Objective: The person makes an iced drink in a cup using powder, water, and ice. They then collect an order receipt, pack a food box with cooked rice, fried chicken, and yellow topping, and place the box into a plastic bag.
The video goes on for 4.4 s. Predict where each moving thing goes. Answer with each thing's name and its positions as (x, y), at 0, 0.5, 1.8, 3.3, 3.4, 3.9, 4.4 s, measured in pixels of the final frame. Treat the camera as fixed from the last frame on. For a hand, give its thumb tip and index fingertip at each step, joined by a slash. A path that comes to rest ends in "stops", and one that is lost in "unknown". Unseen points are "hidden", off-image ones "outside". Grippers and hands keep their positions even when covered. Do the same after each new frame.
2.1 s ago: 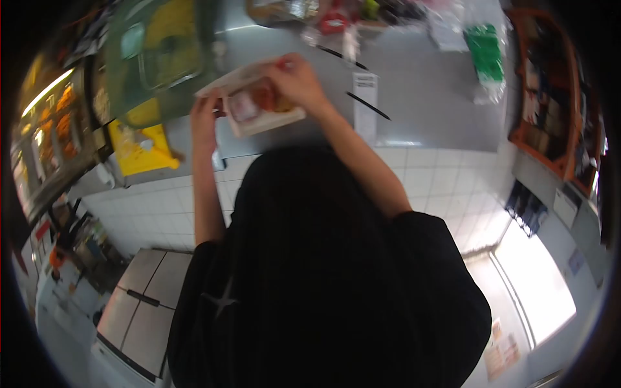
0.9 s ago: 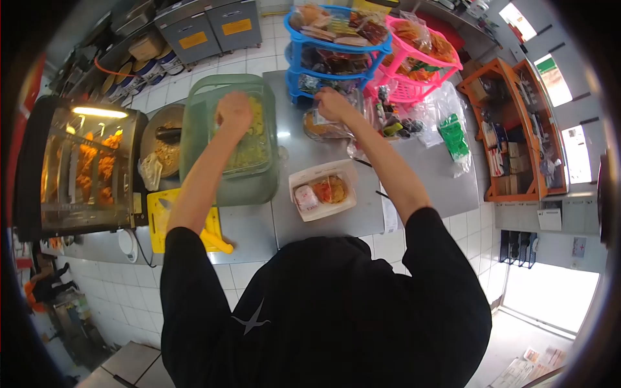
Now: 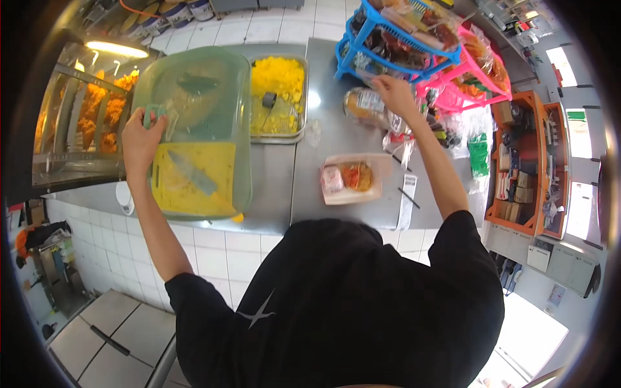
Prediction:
small metal scoop: (269, 102) (269, 102) (290, 73) (283, 110) (279, 114) (267, 115) (276, 123)
small clear condiment packet: (367, 77) (365, 178) stops
left hand: (162, 114)/(151, 121) (165, 127)/(152, 122) (285, 131)/(296, 147) (284, 139)/(293, 144) stops
right hand: (375, 82)/(375, 82) (370, 167)/(370, 161) (308, 85)/(305, 77) (297, 112)/(295, 112) (295, 117)/(293, 114) (279, 119)/(278, 118) (287, 115)/(288, 116)

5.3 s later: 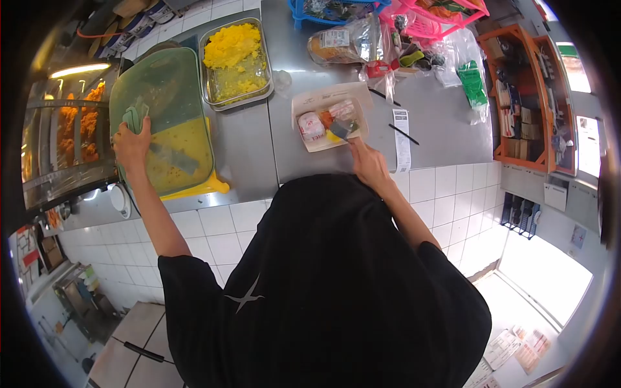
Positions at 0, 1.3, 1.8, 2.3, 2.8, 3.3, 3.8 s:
red cardboard food box: (330, 120) (330, 120) (330, 120) (332, 129) (333, 127) (334, 133) (345, 134)
translucent green food cover: (162, 121) (212, 74) (228, 68) (226, 73) stops
left hand: (145, 118)/(124, 123) (215, 37)/(181, 45) (249, 45)/(220, 40) (302, 150)/(305, 139) (314, 130)/(295, 125) (311, 137)/(308, 133) (340, 156)/(346, 119)
right hand: (354, 146)/(353, 141) (422, 112)/(419, 107) (408, 122)/(408, 111) (368, 131)/(362, 119) (360, 124)/(375, 111) (353, 132)/(373, 118) (362, 151)/(354, 120)

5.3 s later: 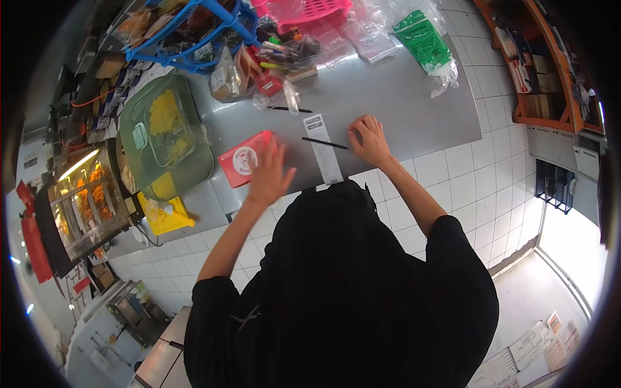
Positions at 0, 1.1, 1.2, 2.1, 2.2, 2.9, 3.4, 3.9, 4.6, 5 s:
clear plastic carrier bag: hidden hidden hidden outside outside (371, 212) (346, 220) (378, 239) (257, 182) (236, 206)

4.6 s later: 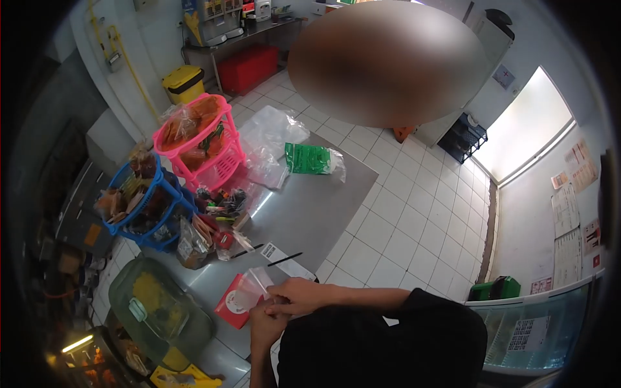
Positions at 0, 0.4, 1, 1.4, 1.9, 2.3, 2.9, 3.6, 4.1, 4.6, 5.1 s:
red cardboard food box: (238, 301) (238, 301) (238, 301) (238, 301) (238, 301) (238, 301) (238, 301) (238, 301) (233, 298) (210, 371) (247, 333)
clear plastic carrier bag: (258, 286) (253, 314) (249, 331) (245, 342) (249, 347) (243, 338) (254, 335) (245, 361) (236, 363) (253, 361) (233, 369)
left hand: (292, 312)/(282, 315) (256, 324)/(260, 331) (242, 330)/(239, 338) (235, 356)/(234, 361) (228, 369)/(229, 371) (228, 373)/(229, 380) (242, 342)/(225, 334) (215, 387)/(210, 385) (212, 372)/(197, 365) (203, 378)/(197, 374) outside/(213, 384)
right hand: (272, 311)/(279, 305) (264, 338)/(269, 327) (251, 325)/(249, 308) (256, 320)/(256, 315) (259, 318)/(269, 315) (263, 299)/(276, 293) (253, 307)/(259, 305) (278, 326)/(263, 329) (252, 306)/(221, 305) (236, 374)/(197, 366) (264, 340)/(234, 343)

